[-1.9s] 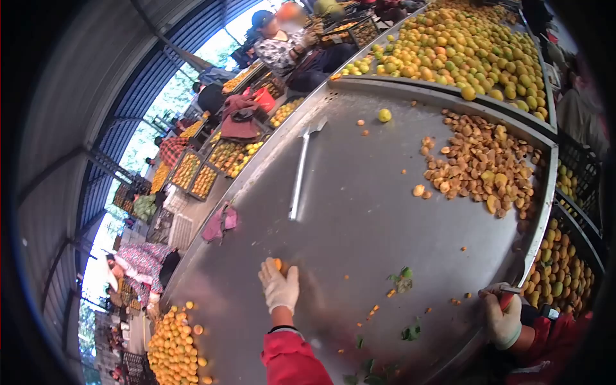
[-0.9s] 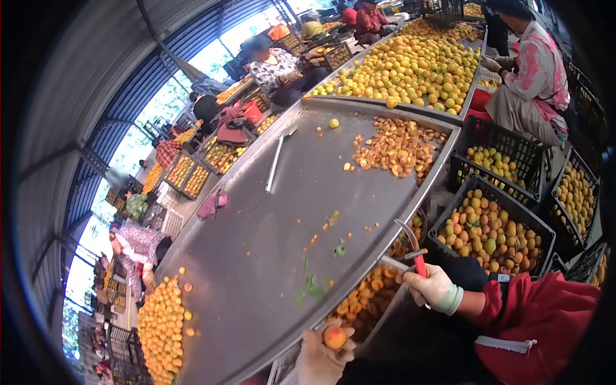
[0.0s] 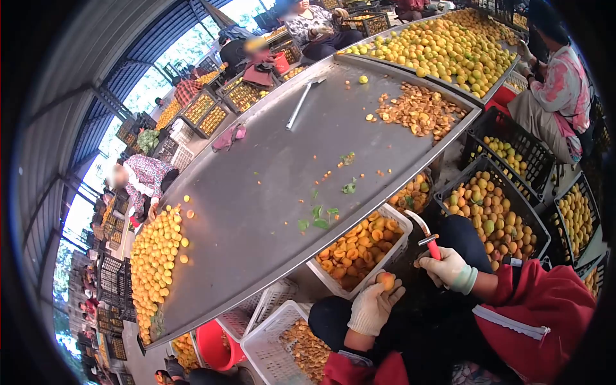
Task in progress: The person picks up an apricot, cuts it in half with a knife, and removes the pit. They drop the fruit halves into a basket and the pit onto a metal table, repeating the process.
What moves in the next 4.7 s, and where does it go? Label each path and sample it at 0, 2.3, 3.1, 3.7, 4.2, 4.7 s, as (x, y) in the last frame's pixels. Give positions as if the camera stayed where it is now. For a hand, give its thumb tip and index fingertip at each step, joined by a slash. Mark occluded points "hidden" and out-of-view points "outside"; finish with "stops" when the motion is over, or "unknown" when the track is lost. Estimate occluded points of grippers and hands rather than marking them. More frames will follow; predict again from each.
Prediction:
red-handled curved knife: (431, 244) (525, 205) (497, 224) (442, 251) (423, 290) (407, 296)
yellow-orange apricot: hidden hidden hidden (416, 275) (405, 290) (395, 295)
left hand: (382, 283)/(386, 274) (350, 268)/(357, 263) (420, 266)/(415, 246) (427, 282)/(420, 263) (424, 299)/(407, 279) (401, 302)/(397, 287)
right hand: (422, 263)/(419, 268) (515, 210)/(516, 214) (490, 229)/(492, 235) (444, 269)/(438, 257) (429, 301)/(427, 293) (410, 302)/(409, 292)

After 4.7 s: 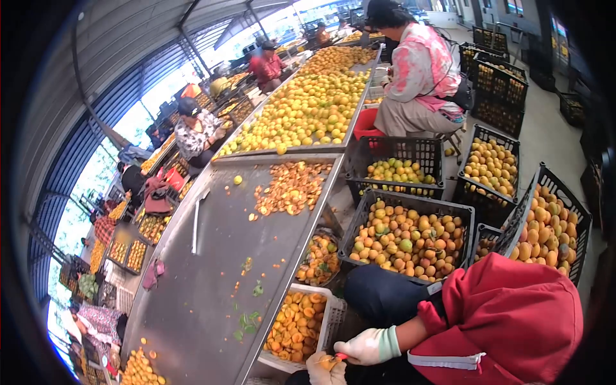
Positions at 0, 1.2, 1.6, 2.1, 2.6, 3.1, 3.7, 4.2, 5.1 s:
red-handled curved knife: (339, 357) (341, 360) (340, 353) (344, 350) (342, 350) (342, 343) (338, 334) (342, 344) (341, 302)
yellow-orange apricot: (327, 362) (304, 373) (314, 360) (308, 358) (315, 355) (318, 347) (325, 353) (338, 347) (331, 331)
left hand: (336, 364)/(325, 355) (308, 380)/(304, 359) (307, 358)/(314, 344) (294, 368)/(311, 349) (298, 362)/(318, 344) (313, 347)/(317, 336) (317, 355)/(317, 338) (339, 344)/(332, 337) (302, 341)/(323, 324)
right hand: (345, 360)/(339, 354) (352, 363)/(347, 355) (353, 357)/(351, 348) (351, 355)/(350, 347) (353, 357)/(353, 347) (352, 348)/(353, 341) (338, 354)/(330, 339) (342, 362)/(325, 338) (339, 311)/(356, 325)

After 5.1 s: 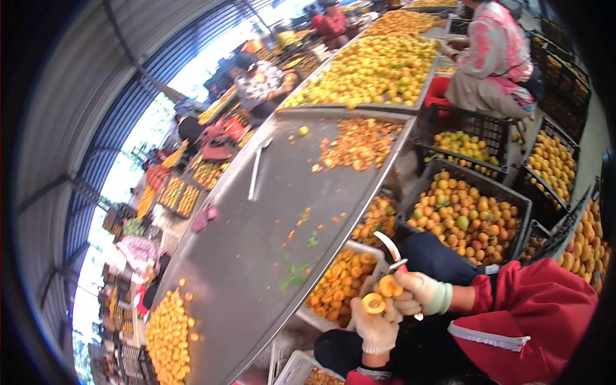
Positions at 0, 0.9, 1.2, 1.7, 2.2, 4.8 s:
red-handled curved knife: (399, 266) (397, 251) (402, 259) (404, 265) (383, 295) hidden
yellow-orange apricot: (382, 295) (371, 312) (388, 311) (380, 303) (371, 295) hidden
left hand: (351, 300)/(376, 286) (351, 306)/(385, 309) (380, 302)/(389, 307) (397, 288)/(400, 288) (357, 291)/(381, 292) (356, 301)/(357, 287)
right hand: (396, 274)/(408, 292) (377, 255)/(387, 275) (377, 263)/(387, 278) (381, 270)/(393, 281) (376, 306)/(371, 290) (476, 250)/(477, 240)

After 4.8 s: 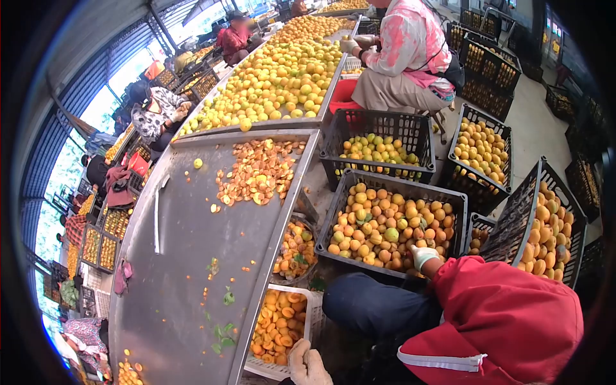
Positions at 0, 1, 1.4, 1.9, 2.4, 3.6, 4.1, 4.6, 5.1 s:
red-handled curved knife: hidden (334, 342) (336, 365) (339, 370) (337, 371) (347, 377) (346, 369) stops
red-blushed apricot: hidden (320, 367) (324, 378) (328, 382) outside outside (317, 384) outside (309, 384)
left hand: (297, 362)/(293, 344) (331, 371)/(317, 351) (335, 381)/(318, 361) (344, 377)/(332, 372) outside/(315, 369) outside/(317, 384) outside/(313, 371) outside/(314, 377) outside/(313, 371)
right hand: (414, 259)/(413, 249) (341, 358)/(332, 348) (346, 375)/(344, 368) (343, 376)/(341, 366) outside outside/(356, 378) (347, 379)/(355, 369) stops

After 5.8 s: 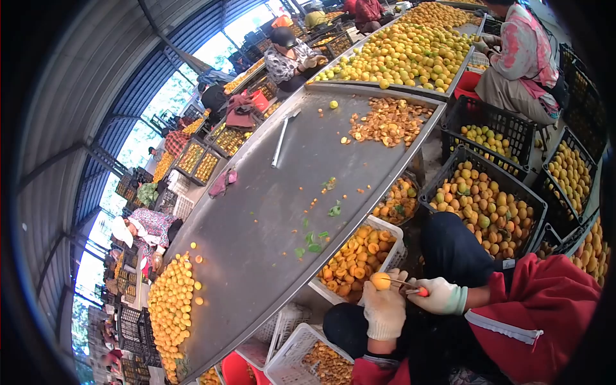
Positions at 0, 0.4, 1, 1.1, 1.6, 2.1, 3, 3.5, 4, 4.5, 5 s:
red-handled curved knife: (418, 290) (407, 283) (415, 266) (413, 262) (399, 218) (428, 205) (418, 204) (414, 228) (436, 216) (427, 221) (427, 233)
red-blushed apricot: (381, 281) (400, 289) (399, 281) (395, 283) (351, 286) hidden hidden (397, 261) (408, 282) (414, 281) (414, 282)
left hand: (368, 281)/(395, 273) (407, 287)/(401, 282) (396, 286)/(388, 267) (390, 286)/(380, 266) (341, 284)/(351, 279) (390, 272)/(384, 274) (423, 270)/(426, 267) (392, 258)/(403, 253) (404, 276)/(420, 275) (417, 276)/(410, 279) (407, 267)/(418, 276)
right hand: (411, 298)/(415, 292) (400, 301)/(392, 279) (403, 279)/(395, 284) (403, 272)/(394, 281) (383, 224)/(382, 228) (414, 212)/(412, 217) (407, 213)/(404, 218) (415, 238)/(415, 243) (418, 220)/(425, 236) (410, 223)/(418, 242) (406, 236)/(416, 250)

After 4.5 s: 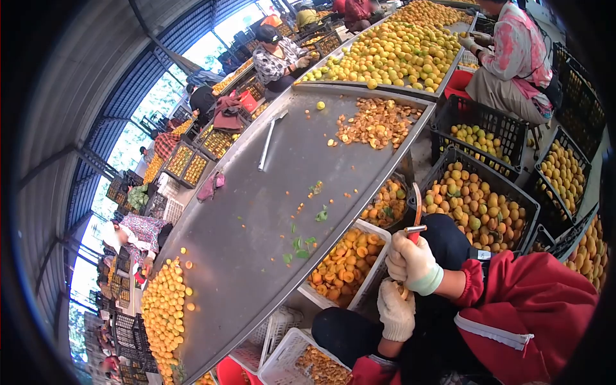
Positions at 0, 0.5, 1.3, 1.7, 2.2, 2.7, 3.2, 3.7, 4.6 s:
red-handled curved knife: (414, 232) (414, 243) (402, 304) (390, 294) (419, 257) (436, 231) (447, 214) (420, 219) (389, 305)
red-blushed apricot: (401, 290) (401, 291) (355, 273) hidden hidden hidden hidden hidden hidden
yellow-orange apricot: hidden hidden hidden hidden hidden hidden hidden (412, 237) (381, 313)
left hand: (405, 285)/(397, 288) (393, 276)/(406, 285) (340, 269)/(358, 262) (367, 277)/(385, 274) unknown
right hand: (396, 233)/(404, 253) (392, 247)/(402, 261) (398, 307)/(386, 296) (392, 298)/(382, 284) unknown

